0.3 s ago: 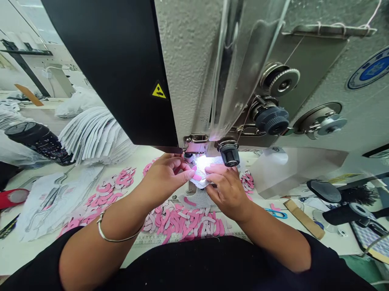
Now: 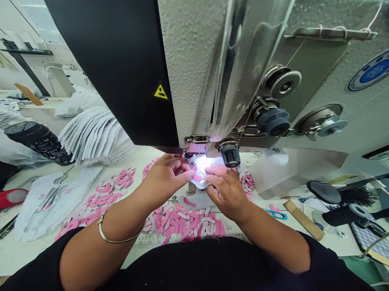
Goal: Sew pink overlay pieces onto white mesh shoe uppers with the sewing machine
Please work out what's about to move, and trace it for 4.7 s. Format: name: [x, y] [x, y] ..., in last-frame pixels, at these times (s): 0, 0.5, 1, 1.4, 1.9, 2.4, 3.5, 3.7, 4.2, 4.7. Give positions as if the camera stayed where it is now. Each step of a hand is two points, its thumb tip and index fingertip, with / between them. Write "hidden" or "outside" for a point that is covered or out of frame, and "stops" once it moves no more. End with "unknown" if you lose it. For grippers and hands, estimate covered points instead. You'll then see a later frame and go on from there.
pink overlay piece: [196, 177] [197, 175] [196, 175] [196, 175] [196, 174] [196, 174] [196, 174] [195, 174] [196, 173] [198, 169]
left hand: [196, 171]/[190, 175] [195, 171]/[188, 173] [196, 170]/[190, 169] [195, 171]/[191, 172] [194, 169]/[190, 170] [194, 170]/[192, 169] [193, 170]/[192, 169] [194, 168]/[192, 169] [198, 169]/[194, 167] [198, 166]/[194, 165]
right hand: [211, 183]/[203, 180] [210, 182]/[199, 180] [212, 180]/[201, 180] [211, 180]/[201, 178] [211, 180]/[200, 178] [212, 179]/[200, 177] [212, 180]/[199, 178] [212, 180]/[198, 177] [211, 180]/[200, 178] [211, 173]/[202, 173]

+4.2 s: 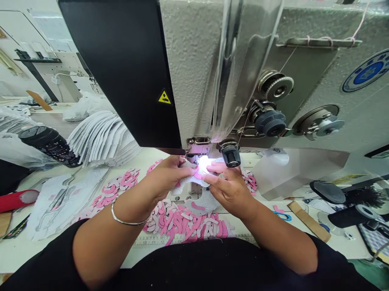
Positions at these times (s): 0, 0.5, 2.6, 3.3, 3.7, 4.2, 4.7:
white mesh shoe upper: [200, 179] [200, 176] [198, 174] [202, 186] [200, 195] [193, 195] [193, 195]
left hand: [200, 169]/[197, 168] [201, 167]/[196, 166] [189, 172]/[185, 167] [197, 168]/[195, 171] [198, 169]/[200, 170] [198, 168]/[194, 169] [198, 165]/[195, 165]
right hand: [213, 181]/[202, 178] [213, 174]/[204, 173] [214, 174]/[205, 171] [209, 183]/[199, 171] [208, 185]/[198, 171] [205, 181]/[200, 171] [206, 178]/[201, 171]

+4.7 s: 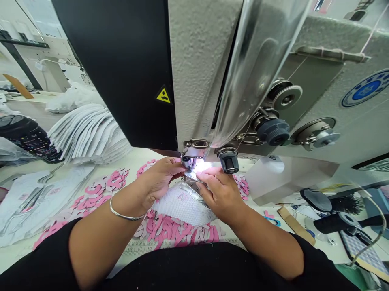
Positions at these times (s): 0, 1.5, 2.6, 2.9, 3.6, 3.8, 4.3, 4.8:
white mesh shoe upper: [186, 200] [198, 180] [198, 178] [198, 178] [194, 182] [193, 183] [191, 188] [189, 189]
pink overlay piece: hidden hidden [181, 221] [189, 217] [191, 180] [191, 177] [192, 181] [192, 181]
right hand: [200, 182]/[196, 175] [213, 191]/[206, 186] [185, 224]/[188, 222] [195, 217]/[198, 220] [206, 188]/[202, 176] [206, 188]/[200, 178] [207, 188]/[197, 183] [205, 188]/[196, 185]

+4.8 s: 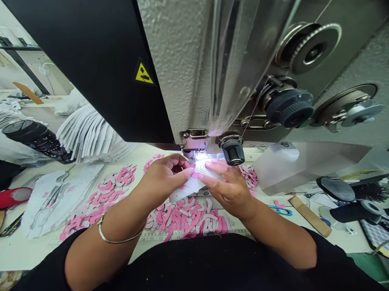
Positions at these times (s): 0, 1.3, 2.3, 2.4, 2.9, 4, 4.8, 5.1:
white mesh shoe upper: [193, 183] [192, 183] [193, 181] [193, 182] [193, 179] [191, 168] [194, 164] [196, 164]
pink overlay piece: [196, 175] [197, 171] [198, 167] [199, 167] [198, 165] [199, 163] hidden hidden
left hand: [195, 169]/[188, 172] [198, 165]/[195, 165] [198, 166]/[195, 162] [199, 166]/[194, 163] [197, 165]/[193, 163] [181, 169]/[177, 173] [182, 158]/[175, 163] [184, 151]/[179, 152]
right hand: [210, 181]/[200, 178] [211, 173]/[199, 173] [211, 171]/[201, 171] [212, 170]/[201, 170] [212, 168]/[201, 167] [209, 177]/[198, 166] [208, 184]/[196, 167] [198, 186]/[193, 167]

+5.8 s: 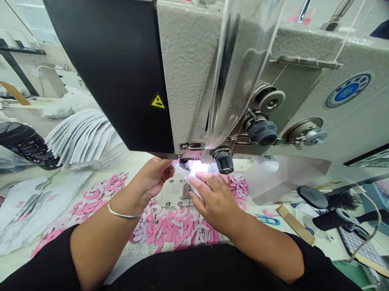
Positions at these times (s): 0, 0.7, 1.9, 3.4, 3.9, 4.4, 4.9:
white mesh shoe upper: [191, 172] [201, 201] [214, 201] [187, 206] stops
pink overlay piece: hidden hidden [108, 207] [192, 180] stops
left hand: [179, 158]/[173, 163] [149, 214]/[158, 213] [112, 217]/[107, 215] [192, 176]/[186, 179] [194, 177]/[187, 180] [192, 176]/[187, 177] [192, 175]/[185, 173]
right hand: [193, 192]/[188, 179] [221, 185]/[217, 193] [225, 192]/[228, 200] [204, 188]/[197, 187] [204, 188]/[196, 187] [205, 189]/[192, 183] [205, 190]/[192, 185]

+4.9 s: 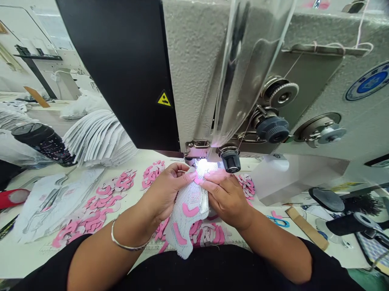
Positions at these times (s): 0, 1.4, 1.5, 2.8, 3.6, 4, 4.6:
white mesh shoe upper: [191, 205] [189, 202] [189, 202] [189, 197] [188, 186] [190, 185] [194, 192]
pink overlay piece: [198, 179] [198, 175] [199, 175] [200, 170] hidden hidden hidden
left hand: [198, 173]/[191, 171] [201, 174]/[196, 173] [201, 174]/[197, 173] [194, 177]/[193, 178] [183, 173]/[178, 169] [179, 171]/[175, 165] [184, 177]/[189, 173]
right hand: [210, 188]/[198, 183] [208, 184]/[198, 179] [208, 184]/[198, 179] [205, 182]/[198, 172] [198, 189]/[195, 175] [205, 179]/[199, 172] [198, 188]/[198, 172]

